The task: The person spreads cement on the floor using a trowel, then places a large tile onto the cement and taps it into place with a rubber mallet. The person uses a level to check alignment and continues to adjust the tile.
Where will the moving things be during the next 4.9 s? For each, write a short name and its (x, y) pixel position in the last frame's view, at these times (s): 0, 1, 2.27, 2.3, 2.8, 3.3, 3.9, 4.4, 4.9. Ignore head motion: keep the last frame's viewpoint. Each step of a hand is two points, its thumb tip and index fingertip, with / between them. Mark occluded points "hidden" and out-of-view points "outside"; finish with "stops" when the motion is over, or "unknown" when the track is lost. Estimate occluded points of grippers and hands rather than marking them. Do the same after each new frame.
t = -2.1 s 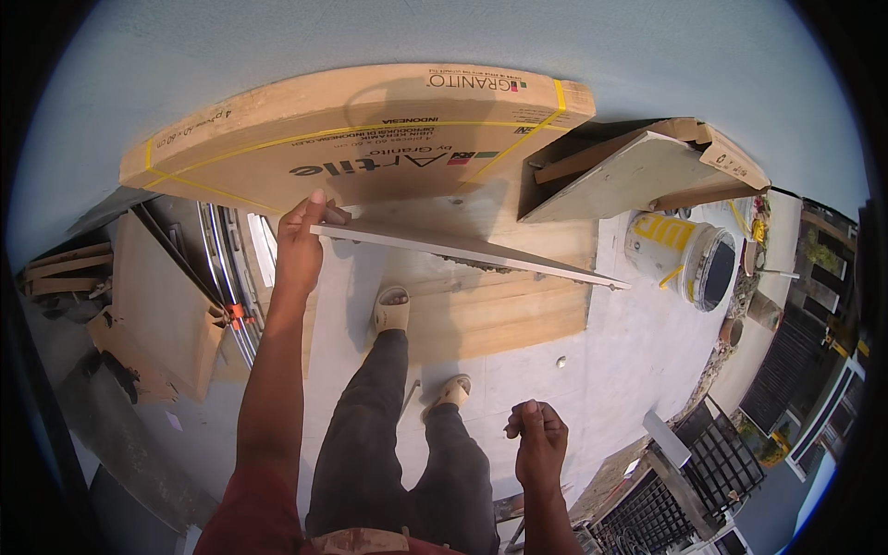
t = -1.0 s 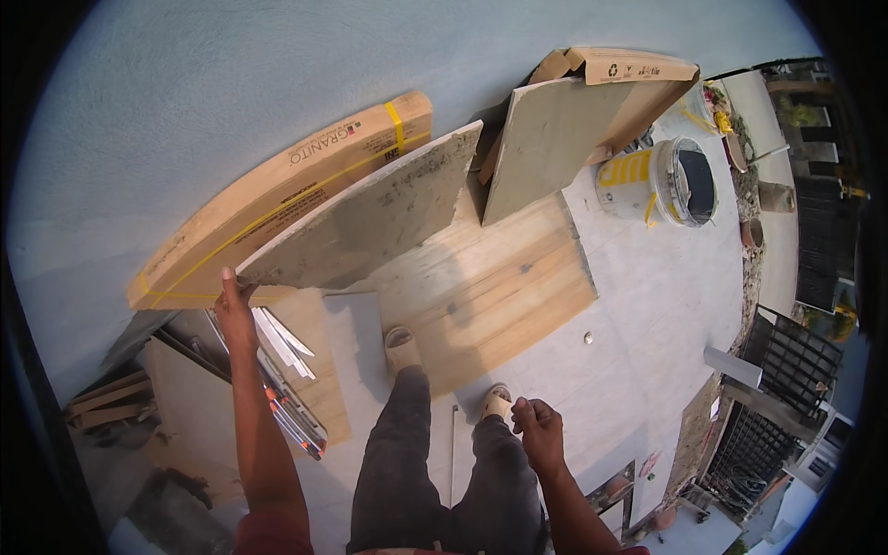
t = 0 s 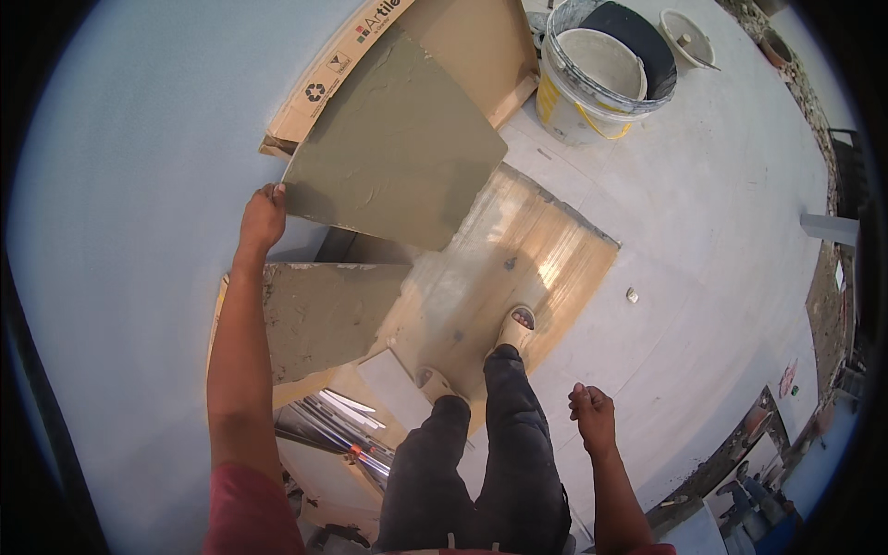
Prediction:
large gray tile with smooth cement-coated back: (393, 153) (480, 191) (578, 290) (577, 289) (535, 341) (565, 426) (648, 499) (630, 545) (621, 531)
left hand: (277, 186)/(274, 189) (444, 307)/(429, 290) (461, 215)/(449, 228) (458, 215)/(447, 228) (400, 225)/(376, 232) (440, 255)/(396, 231) (725, 454)/(735, 427) (682, 534)/(683, 530) (659, 520)/(659, 516)
right hand: (579, 384)/(571, 402) (488, 313)/(503, 330) (646, 344)/(629, 368) (644, 344)/(628, 368) (629, 423)/(619, 455) (597, 498)/(577, 506) outside outside outside

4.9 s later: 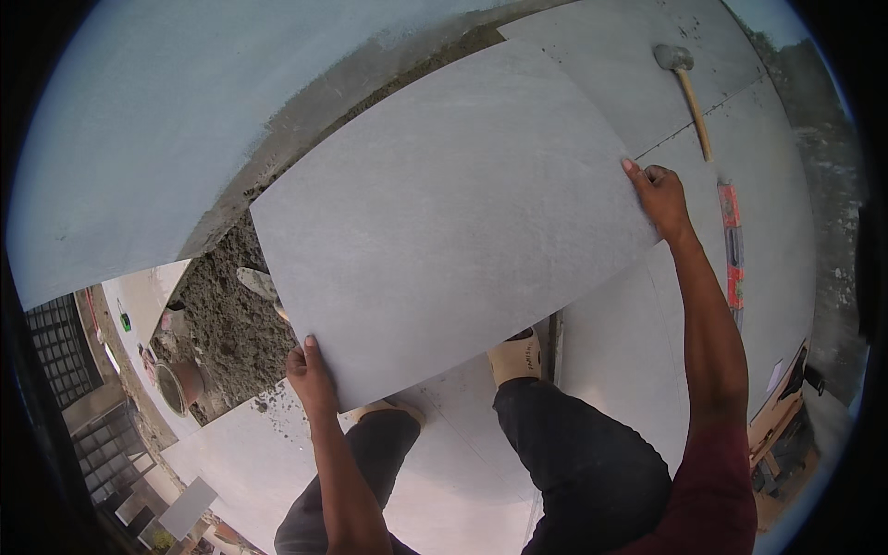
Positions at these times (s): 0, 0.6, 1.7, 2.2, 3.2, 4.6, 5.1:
large gray tile with smooth cement-coated back: (444, 215) (430, 173) (429, 176) (445, 171) stops
rubber mallet with wooden handle: (685, 86) (685, 86) (685, 86) (685, 86) (683, 87) (451, 104) (447, 160)
left hand: (308, 339)/(317, 352) (323, 282)/(327, 297) (336, 271)/(335, 287) (354, 265)/(335, 280) (434, 229)/(393, 164) (437, 233)/(395, 165) (366, 278)/(337, 215)
right hand: (622, 163)/(649, 196) (574, 131)/(593, 153) (581, 173)/(594, 153) (523, 237)/(524, 195) (698, 141)/(714, 133) (461, 164)/(466, 178) (510, 196)/(537, 202)

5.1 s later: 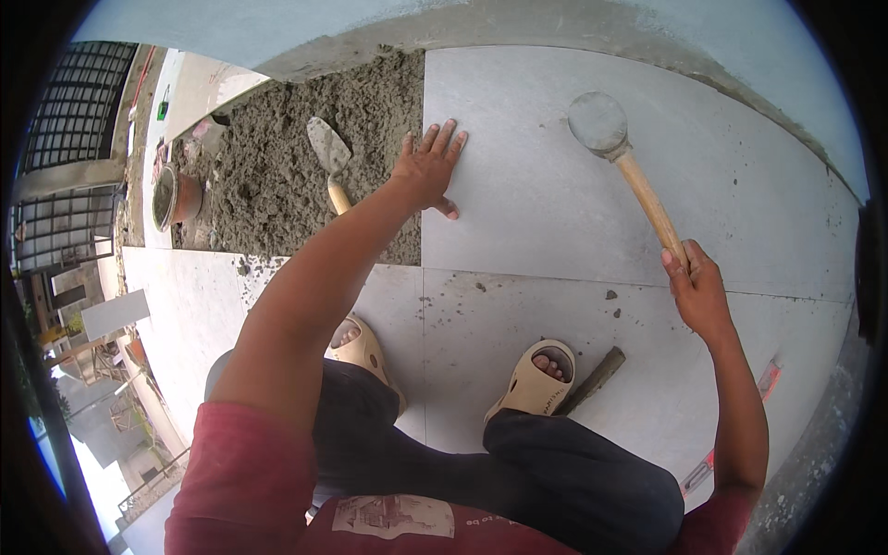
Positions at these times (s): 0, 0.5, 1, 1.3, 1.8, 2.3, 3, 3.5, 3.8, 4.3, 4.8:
rubber mallet with wooden handle: (630, 169) (562, 167) (570, 75) (542, 84) (579, 235) (587, 151) (682, 117) (687, 152) (681, 142) (566, 132) (612, 153)
right hand: (663, 250)/(675, 272) (596, 237)/(610, 259) (592, 155)/(595, 188) (579, 159)/(596, 195) (593, 289)/(604, 301) (577, 210)/(577, 229) (675, 190)/(659, 226) (673, 204)/(661, 234) (668, 204)/(665, 227) (589, 198)/(604, 222) (623, 249)/(629, 272)

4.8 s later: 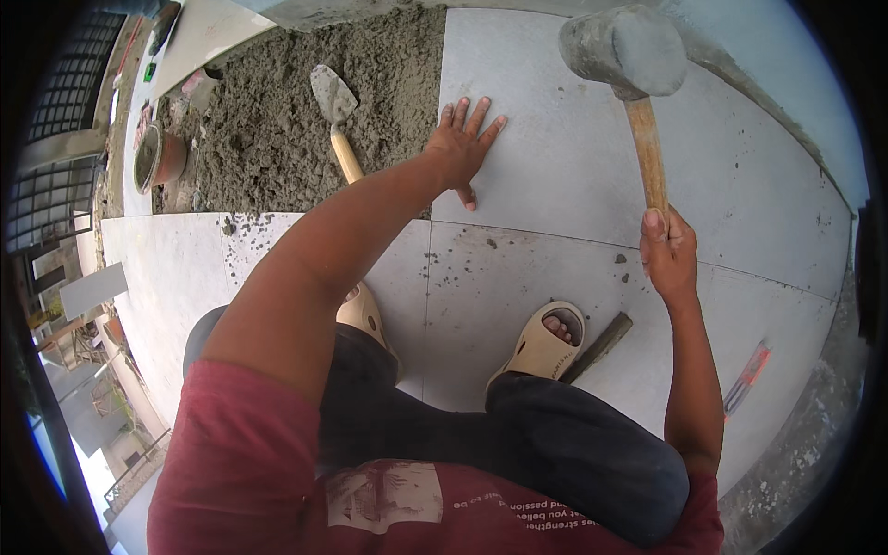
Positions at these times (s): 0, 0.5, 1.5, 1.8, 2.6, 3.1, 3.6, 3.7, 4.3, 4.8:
rubber mallet with wooden handle: (641, 118) (638, 253) (703, 123) (695, 117) (596, 205) (566, 106) (613, 81) (713, 212) (607, 198) (696, 196)
left hand: (467, 205)/(501, 118) (469, 204)/(506, 117) (524, 235)/(527, 137) (534, 237)/(536, 140) (499, 201)/(507, 112) unknown
right hand: (646, 210)/(646, 235) (617, 294)/(619, 296) (695, 181)/(683, 218) (691, 178)/(680, 215) (617, 254)/(627, 267) (599, 155)/(608, 178) (633, 173)/(633, 198) (653, 243)/(651, 253) (622, 259)/(627, 283) (675, 257)/(662, 280)

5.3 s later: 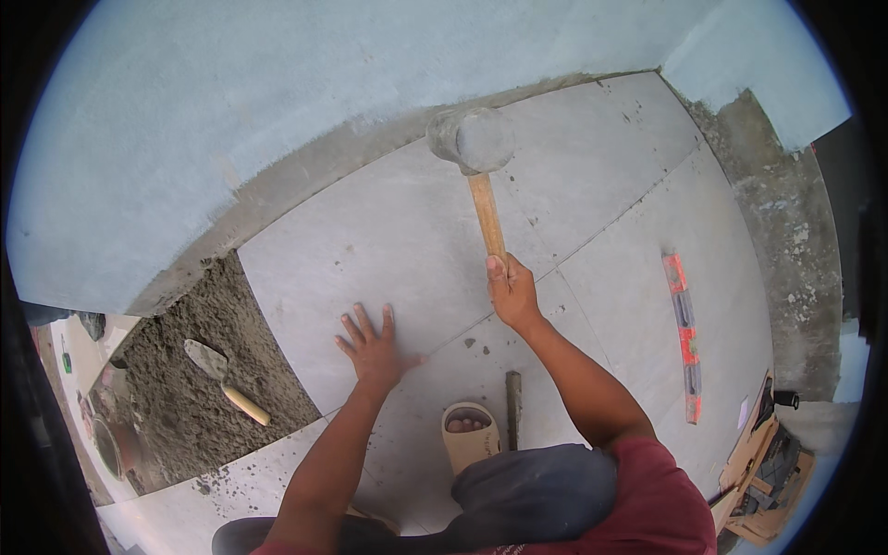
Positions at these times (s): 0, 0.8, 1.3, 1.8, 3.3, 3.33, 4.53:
rubber mallet with wooden handle: (481, 191) (481, 197) (445, 234) (423, 301) (377, 254) (388, 269) (341, 266)
right hand: (487, 258)/(488, 281) (494, 238)/(504, 265) (480, 294)/(497, 319) (459, 343)/(483, 346) (392, 308)/(415, 316) (398, 310)/(420, 316) (377, 301)/(405, 309)

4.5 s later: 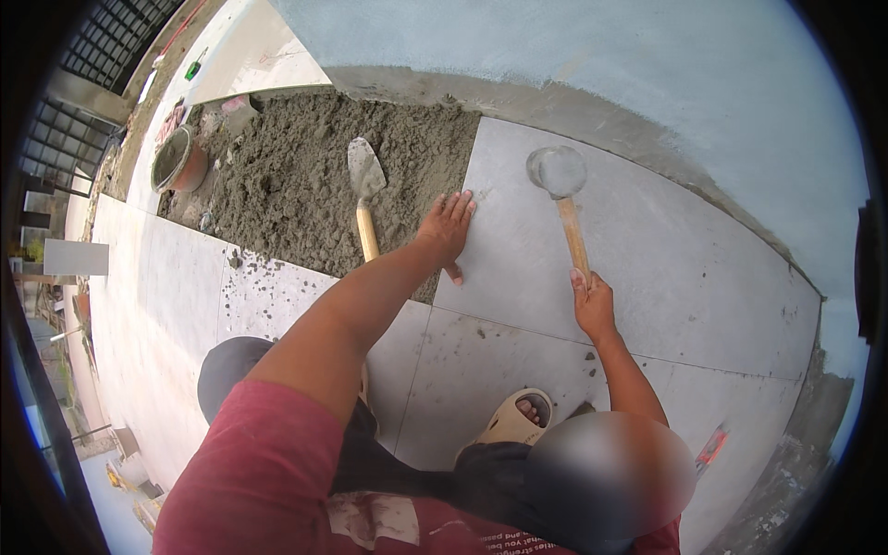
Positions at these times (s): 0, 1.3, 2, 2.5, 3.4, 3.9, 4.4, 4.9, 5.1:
rubber mallet with wooden handle: (569, 214) (677, 255) (640, 326) (644, 498) (616, 456) (618, 434) (658, 361) (524, 353) (557, 269)
right hand: (575, 265)/(579, 288) (648, 298)/(636, 318) (605, 364)/(590, 376) (666, 494)/(663, 488) (626, 458)/(619, 451) (630, 442)/(623, 437) (591, 407)/(585, 417) (518, 393)/(528, 398) (537, 364)/(537, 380)

